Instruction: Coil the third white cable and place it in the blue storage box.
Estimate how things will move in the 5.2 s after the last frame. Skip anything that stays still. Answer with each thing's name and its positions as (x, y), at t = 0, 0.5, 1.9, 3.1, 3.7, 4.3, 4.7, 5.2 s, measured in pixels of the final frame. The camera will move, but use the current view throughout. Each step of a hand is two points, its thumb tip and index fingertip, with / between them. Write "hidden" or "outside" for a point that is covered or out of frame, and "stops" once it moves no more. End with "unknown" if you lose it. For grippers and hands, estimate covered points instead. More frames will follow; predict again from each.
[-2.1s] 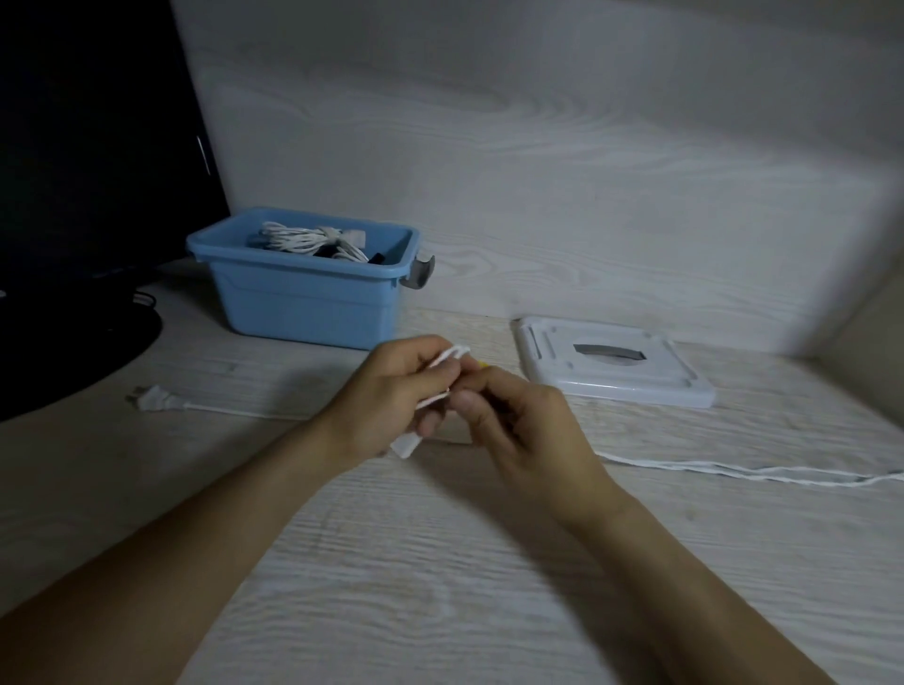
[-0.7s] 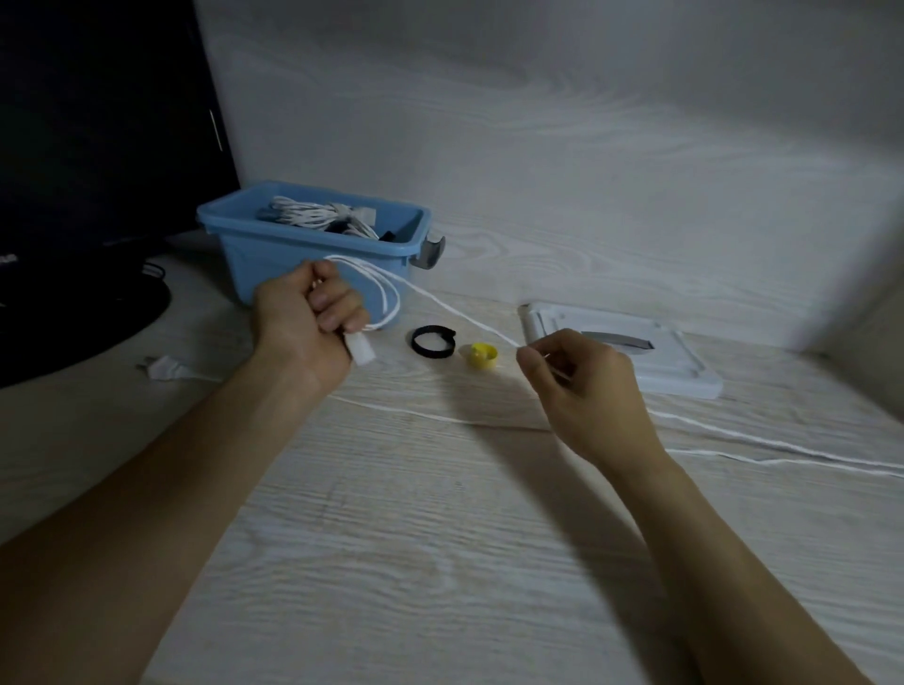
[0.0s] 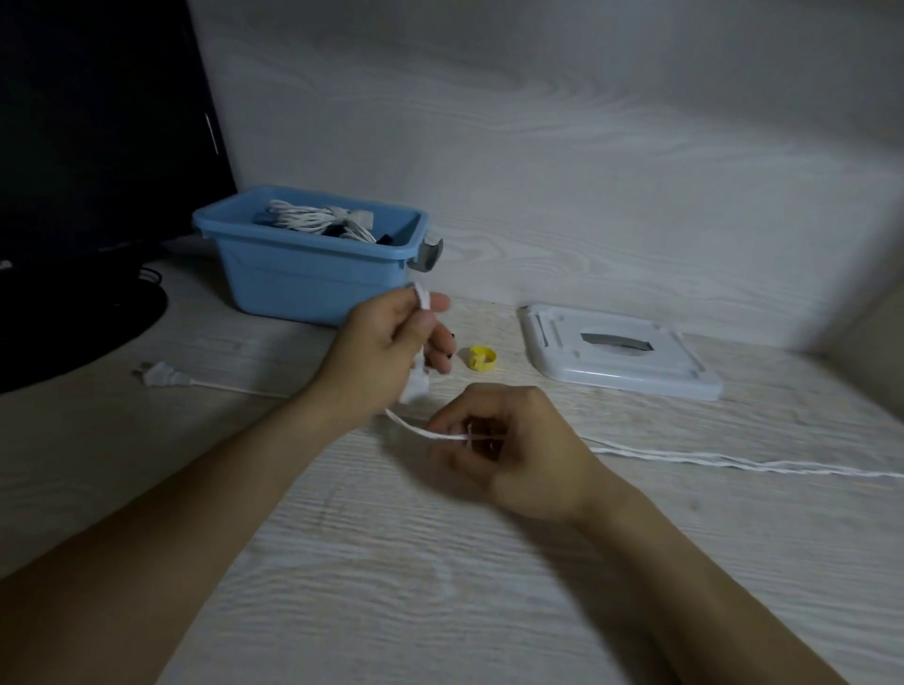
white extension cable: (410, 388) (452, 379) (407, 360) (457, 413) (461, 344) (389, 351) (414, 355) (462, 349)
left hand: (423, 313)/(445, 308) (470, 340)/(461, 400) (413, 294)/(426, 300) (490, 377)/(468, 435) (414, 289)/(379, 328) (342, 281)/(367, 287) (414, 286)/(427, 295) (469, 345)/(464, 388)
right hand: (444, 445)/(432, 436) (490, 353)/(505, 365) (439, 430)/(435, 432) (484, 368)/(525, 392) (505, 344)/(496, 383) (465, 435)/(435, 417) (453, 442)/(413, 422) (452, 384)/(467, 385)

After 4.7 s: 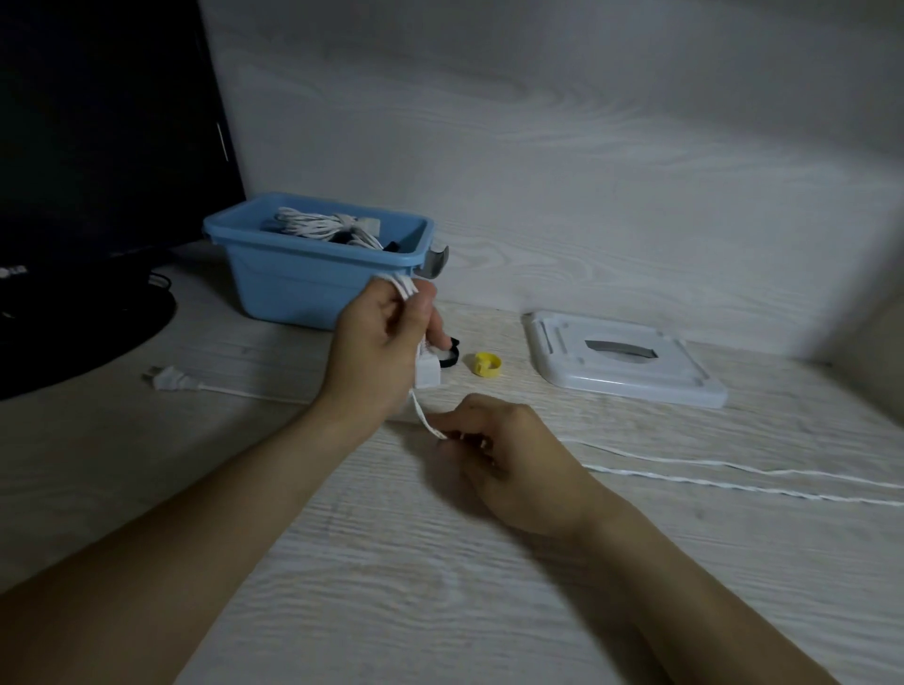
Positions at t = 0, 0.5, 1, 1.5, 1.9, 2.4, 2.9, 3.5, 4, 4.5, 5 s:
white extension cable: (421, 360) (469, 355) (451, 415) (472, 453) (421, 322) (419, 315) (415, 313) (432, 375) (464, 383) (464, 427) (458, 425)
left hand: (422, 293)/(435, 301) (476, 351)/(471, 393) (488, 362)/(462, 426) (478, 386)/(462, 402) (368, 288)/(344, 309) (362, 280)/(367, 299) (323, 271)/(354, 290) (439, 300)/(460, 329) (486, 344)/(468, 405) (496, 375)/(464, 461) (481, 344)/(469, 450)
right hand: (459, 448)/(420, 427) (459, 389)/(474, 391) (465, 385)/(462, 412) (481, 360)/(475, 370) (517, 352)/(523, 376) (494, 380)/(493, 391) (480, 384)/(474, 413) (440, 438)/(446, 448) (468, 393)/(513, 377) (475, 406)/(495, 388) (472, 382)/(493, 382)

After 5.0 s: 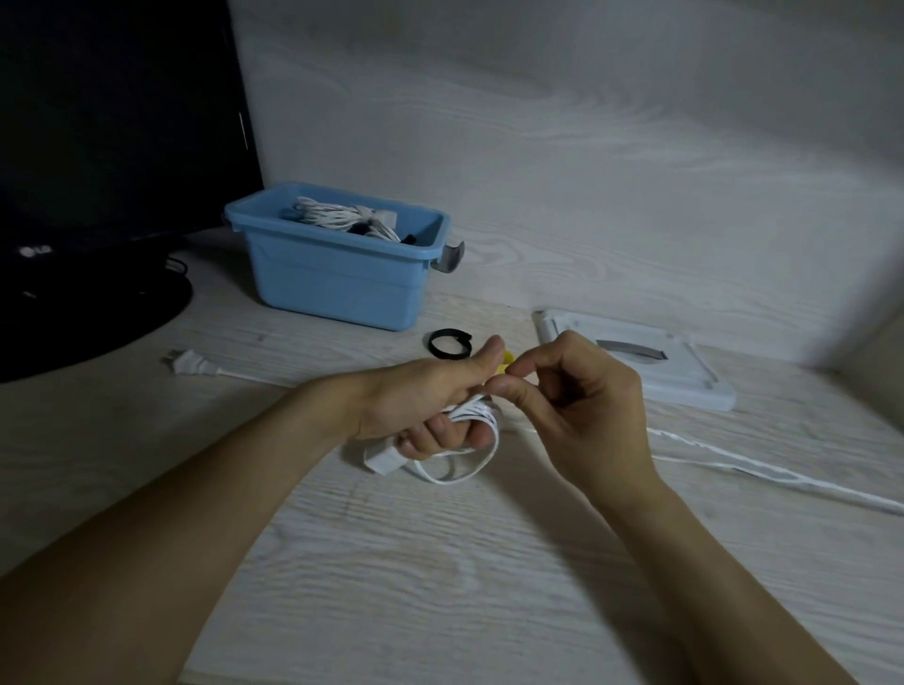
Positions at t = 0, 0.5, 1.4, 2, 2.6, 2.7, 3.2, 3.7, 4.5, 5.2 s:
white extension cable: (477, 417) (498, 419) (416, 341) (482, 405) (474, 389) (476, 390) (465, 384) (479, 358) (383, 331) (488, 352)
left hand: (504, 338)/(486, 443) (506, 349)/(463, 393) (390, 277)/(397, 282) (510, 355)/(517, 408) (464, 392)/(431, 407) (466, 394)/(431, 413) (474, 353)/(442, 376) (448, 309)/(423, 329) (361, 252)/(353, 283) (498, 349)/(488, 396)
right hand: (494, 375)/(514, 376) (504, 362)/(519, 375) (470, 409)/(468, 419) (494, 375)/(512, 400) (552, 408)/(575, 406) (550, 411)/(579, 412) (539, 402)/(560, 403) (498, 388)/(497, 395) (475, 427)/(463, 426) (509, 359)/(508, 376)

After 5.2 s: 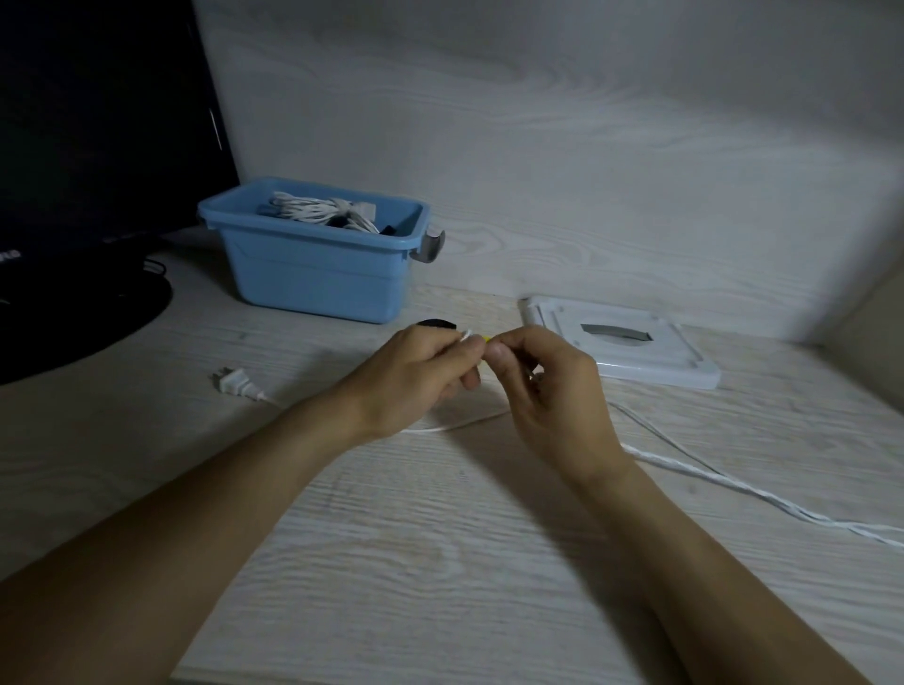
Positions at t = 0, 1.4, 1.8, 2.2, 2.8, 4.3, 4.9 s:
white extension cable: (466, 339) (458, 363) (468, 367) (409, 313) (410, 331) (462, 391) (469, 350)
left hand: (476, 335)/(469, 383) (487, 337)/(465, 374) (446, 312)/(419, 337) (349, 279)/(348, 300) (401, 276)/(409, 295) (480, 323)/(479, 401) (439, 290)/(410, 329)
right hand: (487, 345)/(486, 362) (485, 340)/(478, 352) (484, 347)/(471, 338) (503, 352)/(499, 353) (453, 410)/(428, 397) (467, 369)/(475, 370) (514, 329)/(511, 343)

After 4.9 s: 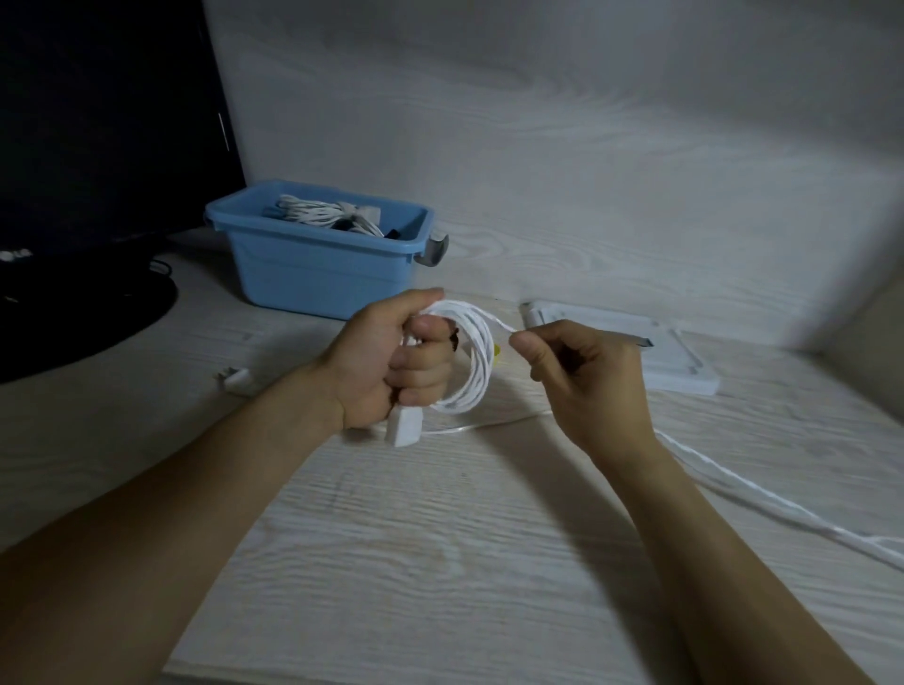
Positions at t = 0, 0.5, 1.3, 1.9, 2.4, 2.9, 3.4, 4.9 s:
white extension cable: (473, 353) (394, 317) (456, 333) (457, 404) (474, 381) (454, 406) (416, 395) (414, 330)
left hand: (444, 294)/(415, 331) (341, 249)/(372, 264) (481, 351)/(460, 356) (483, 349)/(453, 402) (477, 384)/(455, 406) (470, 398)/(445, 404) (433, 352)/(404, 360) (375, 271)/(389, 292)
right hand: (518, 333)/(514, 347) (477, 389)/(465, 393) (461, 391)/(462, 401) (469, 382)/(499, 395) (458, 423)/(477, 388) (482, 445)/(489, 444) (423, 365)/(428, 366) (485, 389)/(464, 366)

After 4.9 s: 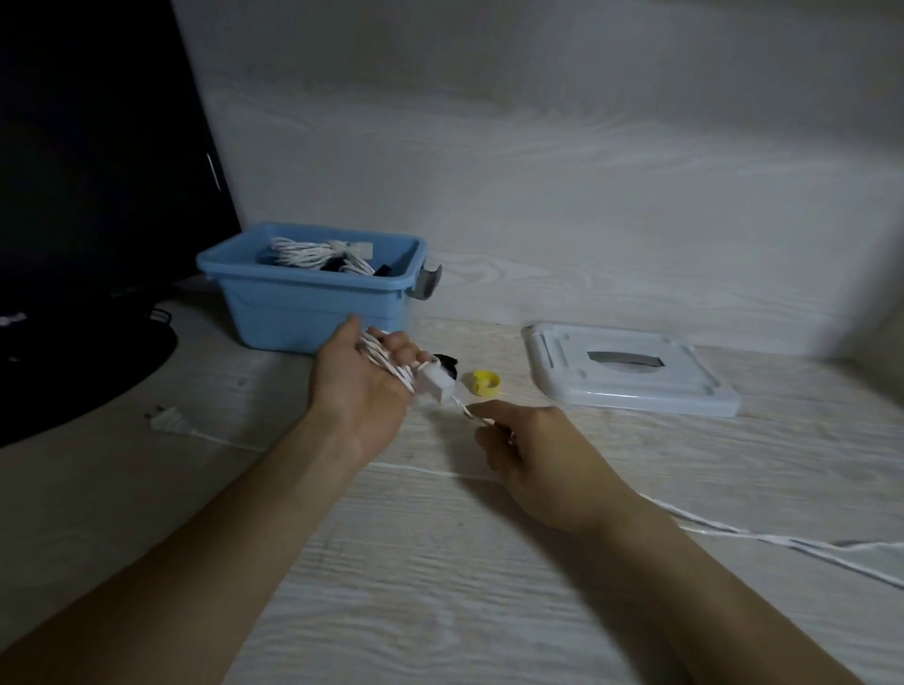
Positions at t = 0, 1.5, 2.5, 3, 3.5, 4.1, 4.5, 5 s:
white extension cable: (403, 371) (471, 374) (428, 365) (397, 367) (449, 357) (494, 429) (464, 410) (401, 347)
left hand: (360, 313)/(373, 335) (492, 384)/(490, 428) (377, 325)/(374, 355) (394, 327)/(394, 335) (472, 377)/(458, 371) (493, 380)/(480, 467) (446, 337)/(416, 408) (315, 309)/(338, 348)
right hand: (479, 429)/(458, 405) (491, 401)/(514, 403) (518, 385)/(514, 387) (476, 444)/(445, 432) (481, 407)/(494, 401) (459, 444)/(504, 411) (518, 382)/(527, 387) (532, 385)/(522, 390)

